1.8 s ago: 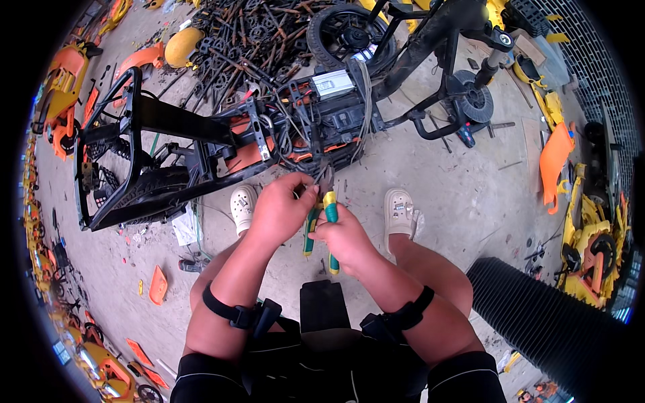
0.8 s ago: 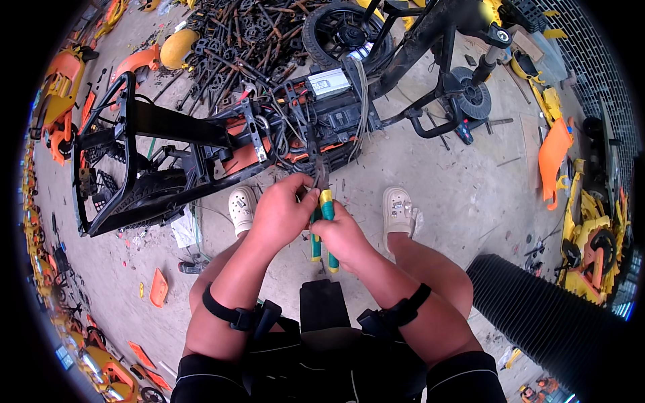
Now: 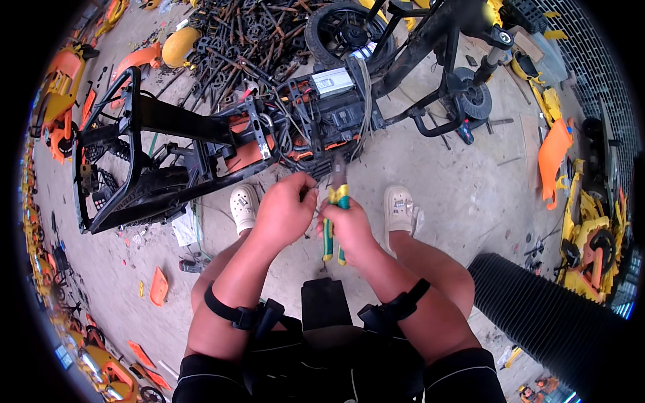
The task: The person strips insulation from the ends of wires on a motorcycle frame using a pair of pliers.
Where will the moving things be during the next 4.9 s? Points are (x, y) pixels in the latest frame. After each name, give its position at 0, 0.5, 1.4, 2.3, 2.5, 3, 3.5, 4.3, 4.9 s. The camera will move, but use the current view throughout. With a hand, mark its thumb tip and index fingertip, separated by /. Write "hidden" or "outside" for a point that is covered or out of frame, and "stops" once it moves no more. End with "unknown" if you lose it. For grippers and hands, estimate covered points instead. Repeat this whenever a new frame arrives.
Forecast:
green and yellow pliers: (338, 204) (336, 205) (330, 206) (331, 205) (330, 206) (333, 207) (354, 201) (337, 205) (335, 205)
left hand: (315, 192)/(310, 190) (318, 188)/(314, 187) (324, 194)/(320, 175) (319, 192)/(320, 176) (316, 194)/(319, 177) (317, 196)/(321, 179) (314, 193)/(315, 178) (322, 190)/(323, 179) (326, 193)/(325, 175)
right hand: (324, 207)/(324, 205) (324, 220)/(326, 208) (317, 224)/(319, 214) (312, 220)/(318, 203) (313, 220)/(316, 204) (316, 219)/(319, 210) (339, 203)/(344, 193) (326, 227)/(329, 214) (322, 225)/(321, 211)

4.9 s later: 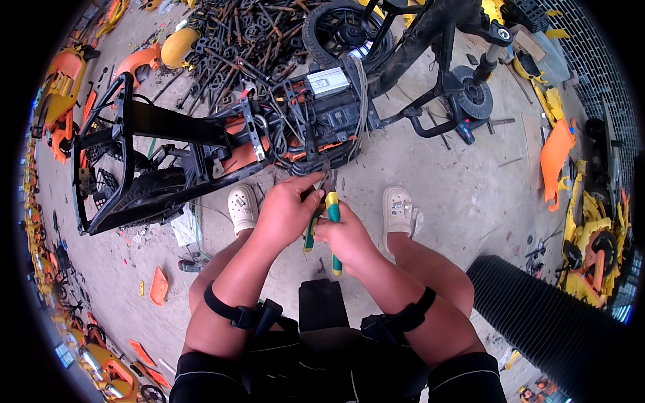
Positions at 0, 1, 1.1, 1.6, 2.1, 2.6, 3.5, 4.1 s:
green and yellow pliers: (329, 208) (325, 209) (326, 208) (326, 208) (411, 182) (408, 180) (357, 192) (338, 199)
thin black wire: (316, 184) (310, 187) (310, 187) (309, 189) (317, 180) (338, 168) (330, 162) (317, 165)
left hand: (319, 195)/(318, 177) (313, 195)/(312, 178) (312, 195)/(311, 177) (311, 196)/(310, 177) (318, 190)/(317, 176) (335, 183)/(338, 165) (324, 171)/(328, 156) (315, 173)/(320, 159)
right hand: (315, 227)/(315, 214) (311, 224)/(315, 206) (311, 220)/(316, 205) (310, 217)/(317, 207) (401, 185)/(401, 167) (398, 215)/(389, 177) (352, 234)/(341, 182) (336, 244)/(320, 199)

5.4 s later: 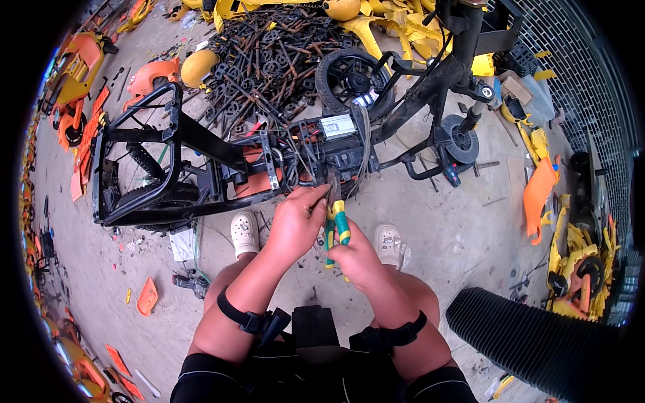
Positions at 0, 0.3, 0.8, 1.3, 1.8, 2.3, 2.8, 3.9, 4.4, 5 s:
green and yellow pliers: (337, 219) (337, 217) (337, 214) (343, 211) (351, 209) (357, 216) (354, 226) (355, 222) (343, 226) (343, 224)
thin black wire: (324, 196) (324, 195) (322, 192) (326, 187) (336, 189) (340, 201) (330, 211) (332, 206) stops
left hand: (322, 202)/(324, 187) (321, 202)/(324, 185) (318, 200)/(323, 183) (324, 196)/(328, 179) (331, 196)/(335, 185) (334, 205)/(341, 200) (323, 217)/(332, 213) (329, 214)/(330, 201) stops
right hand: (327, 252)/(326, 220) (326, 250)/(329, 216) (322, 239)/(325, 219) (324, 229)/(332, 214) (337, 230)/(347, 209) (355, 238)/(365, 217) (357, 247)/(363, 227) (349, 244)/(345, 225) (335, 255)/(333, 230) (341, 250)/(338, 226)

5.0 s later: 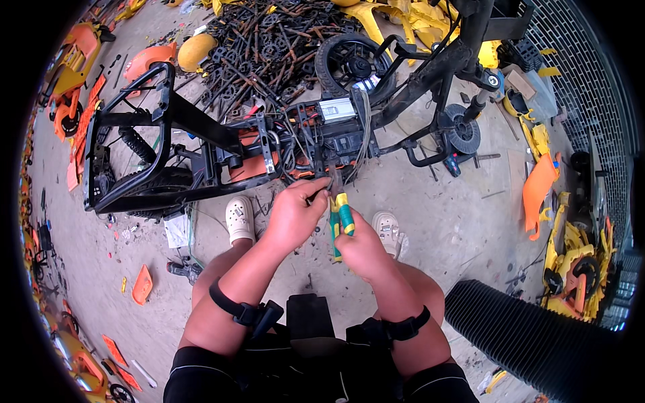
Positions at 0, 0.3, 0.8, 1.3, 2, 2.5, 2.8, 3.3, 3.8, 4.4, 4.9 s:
green and yellow pliers: (341, 210) (342, 208) (345, 212) (345, 213) (367, 208) (347, 207) (344, 209) (343, 211) (341, 210) (345, 208) (348, 201)
left hand: (325, 195)/(325, 182) (325, 194)/(325, 181) (327, 196)/(328, 182) (329, 198)/(326, 201) (330, 195)/(327, 197) (331, 190)/(330, 186) (334, 190)/(333, 180) (332, 192)/(330, 181) (329, 192)/(327, 184) (329, 191)/(328, 180) (326, 183)/(326, 174)
right hand: (338, 237)/(335, 212) (335, 238)/(339, 207) (331, 237)/(335, 218) (337, 234)/(336, 219) (356, 226)/(354, 211) (338, 237)/(336, 210) (336, 239)/(337, 210) (336, 239)/(340, 209) (334, 240)/(338, 206) (328, 234)/(332, 211) (336, 218)/(342, 202)

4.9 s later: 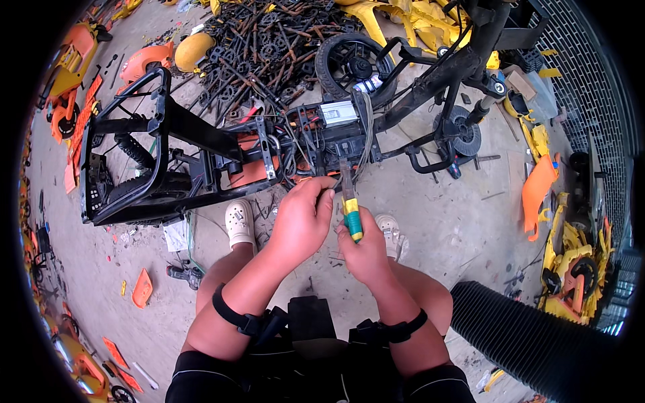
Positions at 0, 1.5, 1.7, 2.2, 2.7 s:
right hand: (339, 228)/(345, 211) (336, 242)/(337, 217) (335, 244)/(336, 223) (337, 240)/(341, 214) (337, 237)/(340, 219)

